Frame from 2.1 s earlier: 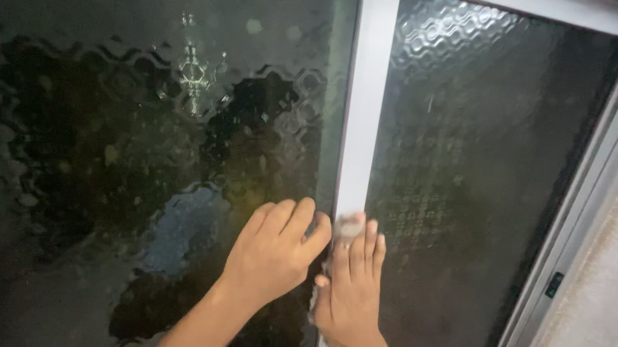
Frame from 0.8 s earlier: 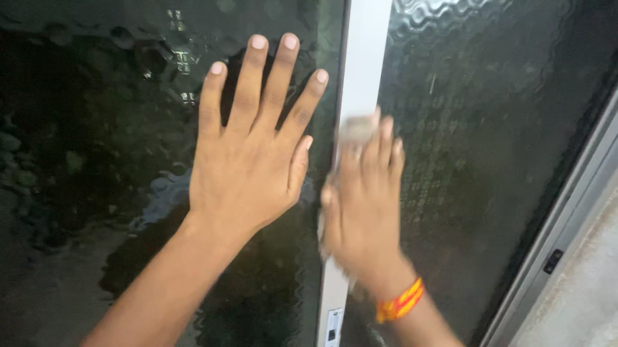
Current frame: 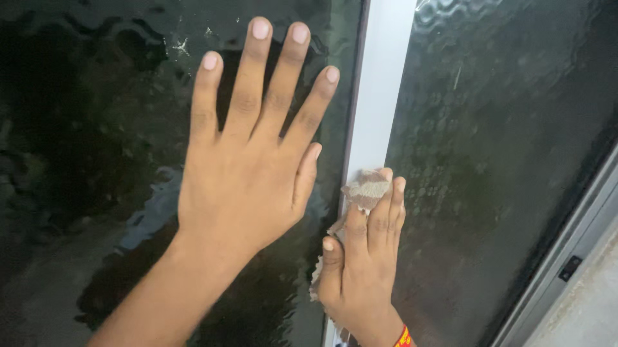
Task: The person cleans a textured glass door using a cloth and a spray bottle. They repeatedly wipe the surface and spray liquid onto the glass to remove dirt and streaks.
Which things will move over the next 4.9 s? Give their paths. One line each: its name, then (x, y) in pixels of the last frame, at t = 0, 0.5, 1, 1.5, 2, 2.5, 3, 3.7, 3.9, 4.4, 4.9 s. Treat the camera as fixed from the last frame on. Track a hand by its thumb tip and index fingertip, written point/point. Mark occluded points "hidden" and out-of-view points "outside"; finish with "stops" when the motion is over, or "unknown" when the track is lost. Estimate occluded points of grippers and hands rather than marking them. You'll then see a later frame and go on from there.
brown striped cloth: (350, 222) (347, 245) (319, 259) (291, 303) (281, 314) (249, 298) outside outside (250, 338) outside outside
left hand: (314, 150)/(325, 75) (311, 174)/(325, 105) (277, 271)/(286, 215) (239, 320)/(247, 267) (200, 328)/(207, 279) (179, 331)/(180, 282) (180, 330)/(179, 285) outside/(118, 337) outside outside outside
right hand: (332, 234)/(357, 189) (333, 255)/(357, 213) (306, 279)/(320, 237) (280, 327)/(291, 283) (262, 344)/(278, 304) (219, 346)/(248, 293) outside/(245, 340) outside/(229, 334) outside/(255, 313) outside/(182, 335) outside/(178, 310)

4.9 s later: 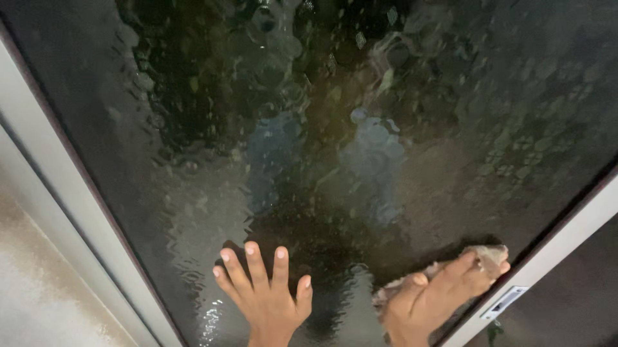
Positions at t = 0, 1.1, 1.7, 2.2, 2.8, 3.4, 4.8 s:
brown striped cloth: (444, 277) (289, 277) (370, 298) (481, 312) outside outside outside
left hand: (303, 280)/(279, 251) (185, 330)/(189, 300) (247, 328)/(247, 309) outside/(451, 319) outside (590, 329)/(597, 281) outside/(617, 322)
right hand: (412, 274)/(458, 249) (265, 295)/(284, 256) (320, 311)/(325, 282) (470, 310)/(495, 286) outside outside outside

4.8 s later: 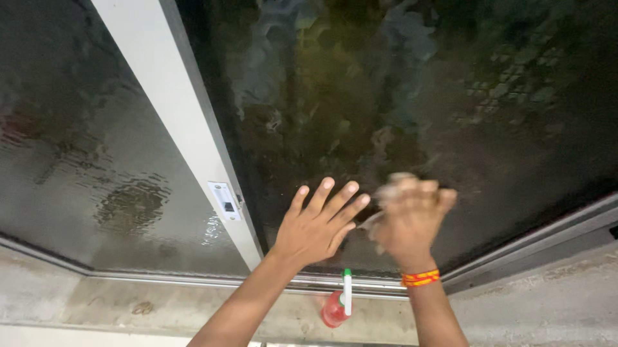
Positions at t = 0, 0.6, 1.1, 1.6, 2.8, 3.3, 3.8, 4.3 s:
brown striped cloth: (388, 204) (353, 237) (344, 247) (348, 273) (285, 261) (298, 252) (372, 230) (396, 241)
red spray bottle with white and green nozzle: (337, 305) (337, 305) (337, 305) (359, 283) (343, 308) (373, 314) (394, 334) (383, 336)
left hand: (353, 222)/(365, 195) (347, 238)/(356, 219) (330, 257)/(342, 226) (346, 283)/(348, 257) (282, 281)/(278, 245) (294, 268)/(285, 234) (363, 244)/(374, 224) (393, 254)/(406, 235)
right hand: (379, 199)/(387, 178) (359, 252)/(360, 225) (346, 301)/(366, 251) (353, 285)/(358, 251) (353, 285)/(352, 281) (395, 291)/(390, 285) (431, 310)/(422, 304) (429, 315)/(417, 305)

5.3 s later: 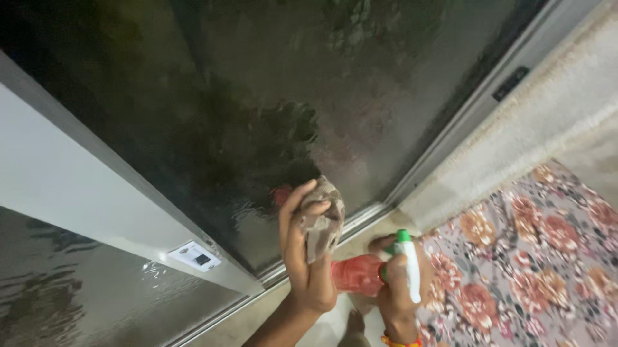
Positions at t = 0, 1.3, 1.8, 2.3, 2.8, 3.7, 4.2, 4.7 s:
brown striped cloth: (323, 217) (384, 52) (280, 22) outside (183, 109) (382, 72) outside outside
red spray bottle with white and green nozzle: (372, 275) outside hidden hidden hidden (445, 259) (601, 286) (555, 250)
left hand: (322, 236)/(325, 201) (400, 138)/(406, 71) (342, 97)/outside (102, 76)/outside (236, 172)/(228, 56) (370, 120)/(418, 46) (434, 38)/outside (398, 77)/outside
right hand: (398, 256)/(381, 244) (502, 159)/(454, 155) (455, 164)/(399, 154) (372, 228)/(314, 169) (365, 208)/(312, 163) (460, 181)/(443, 162) (516, 191)/(488, 157) (483, 197)/(446, 164)

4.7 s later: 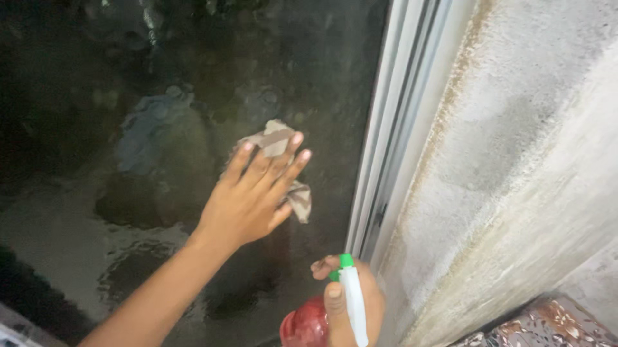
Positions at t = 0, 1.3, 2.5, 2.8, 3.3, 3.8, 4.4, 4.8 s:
brown striped cloth: (273, 162) (255, 315) (236, 339) (239, 337) (235, 321) (217, 254) (197, 238) (191, 220)
red spray bottle with white and green nozzle: (317, 318) (260, 332) (254, 338) (253, 340) (220, 342) (166, 346) stops
left hand: (294, 203)/(307, 150) (247, 338)/(257, 318) outside/(245, 332) outside/(248, 332) outside/(245, 320) (209, 271)/(191, 249) (150, 235)/(147, 241) (153, 215)/(149, 219)
right hand: (335, 292)/(336, 267) (266, 343)/(266, 313) outside/(270, 320) outside/(271, 316) outside/(265, 312) (274, 244)/(279, 237) (250, 225)/(250, 221) (220, 202)/(245, 190)

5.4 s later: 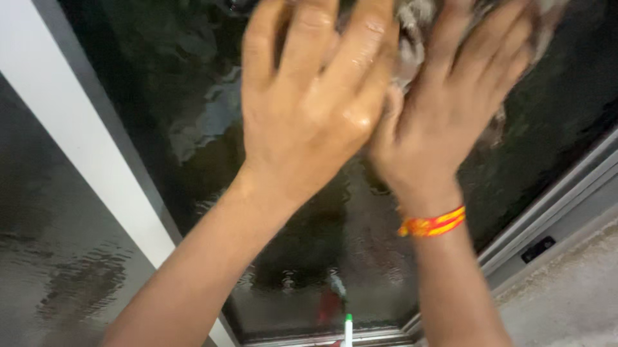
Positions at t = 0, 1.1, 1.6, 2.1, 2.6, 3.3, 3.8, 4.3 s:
brown striped cloth: (425, 48) (426, 56) (326, 99) (334, 38) outside hidden outside outside
left hand: (360, 92)/(366, 53) (341, 112)/(337, 40) (275, 117)/(263, 29) (282, 126)/(271, 38) outside unknown
right hand: (385, 96)/(450, 28) (388, 121)/(440, 36) (303, 140)/(318, 57) (281, 88)/outside outside unknown

